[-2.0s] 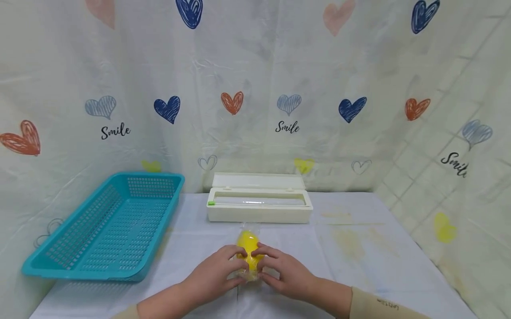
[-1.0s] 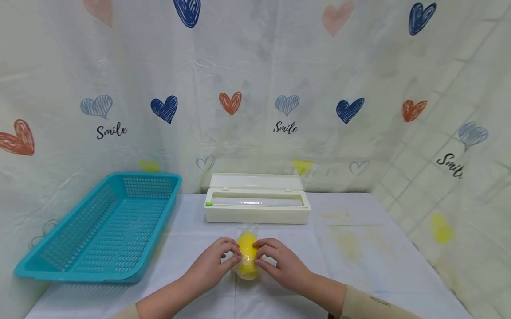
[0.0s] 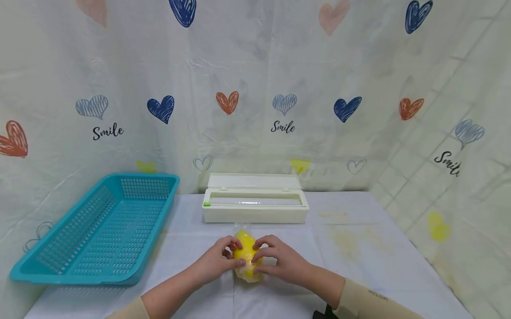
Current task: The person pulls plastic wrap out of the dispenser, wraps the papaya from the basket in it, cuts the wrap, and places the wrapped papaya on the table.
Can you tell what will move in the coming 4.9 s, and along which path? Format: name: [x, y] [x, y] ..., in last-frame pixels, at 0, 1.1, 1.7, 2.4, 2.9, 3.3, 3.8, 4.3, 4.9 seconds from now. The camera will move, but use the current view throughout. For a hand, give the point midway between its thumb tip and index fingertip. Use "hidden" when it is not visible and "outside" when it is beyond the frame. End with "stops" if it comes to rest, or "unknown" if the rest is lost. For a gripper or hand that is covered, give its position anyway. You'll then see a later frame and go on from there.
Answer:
left hand: [250, 256] [250, 256] [248, 253] [257, 258] [257, 256] [251, 250] [243, 239] [238, 251] [248, 250]
right hand: [261, 271] [257, 256] [258, 260] [263, 235] [262, 240] [271, 245] [279, 253] [272, 239] [262, 241]

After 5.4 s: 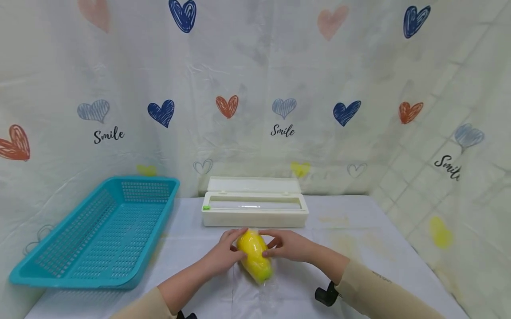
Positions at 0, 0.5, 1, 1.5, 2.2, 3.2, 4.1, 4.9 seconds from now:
left hand: [255, 242] [257, 236] [254, 264] [257, 290] [247, 272] [249, 262] [248, 255] [251, 257]
right hand: [266, 245] [271, 245] [276, 246] [277, 284] [264, 272] [261, 258] stops

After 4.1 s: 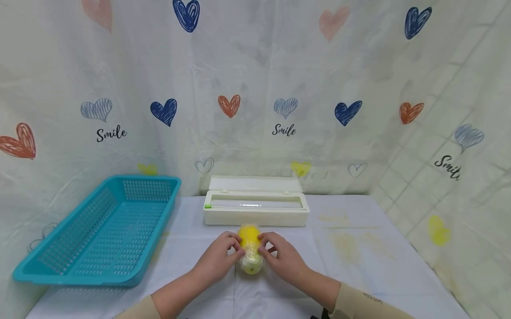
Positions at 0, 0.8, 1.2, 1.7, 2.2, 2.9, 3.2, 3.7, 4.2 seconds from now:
left hand: [250, 253] [253, 256] [253, 255] [252, 256] [254, 252] [244, 229] [243, 235] [247, 245] [246, 238]
right hand: [265, 251] [265, 254] [265, 255] [265, 255] [265, 251] [268, 246] [274, 242] [273, 251] [270, 243]

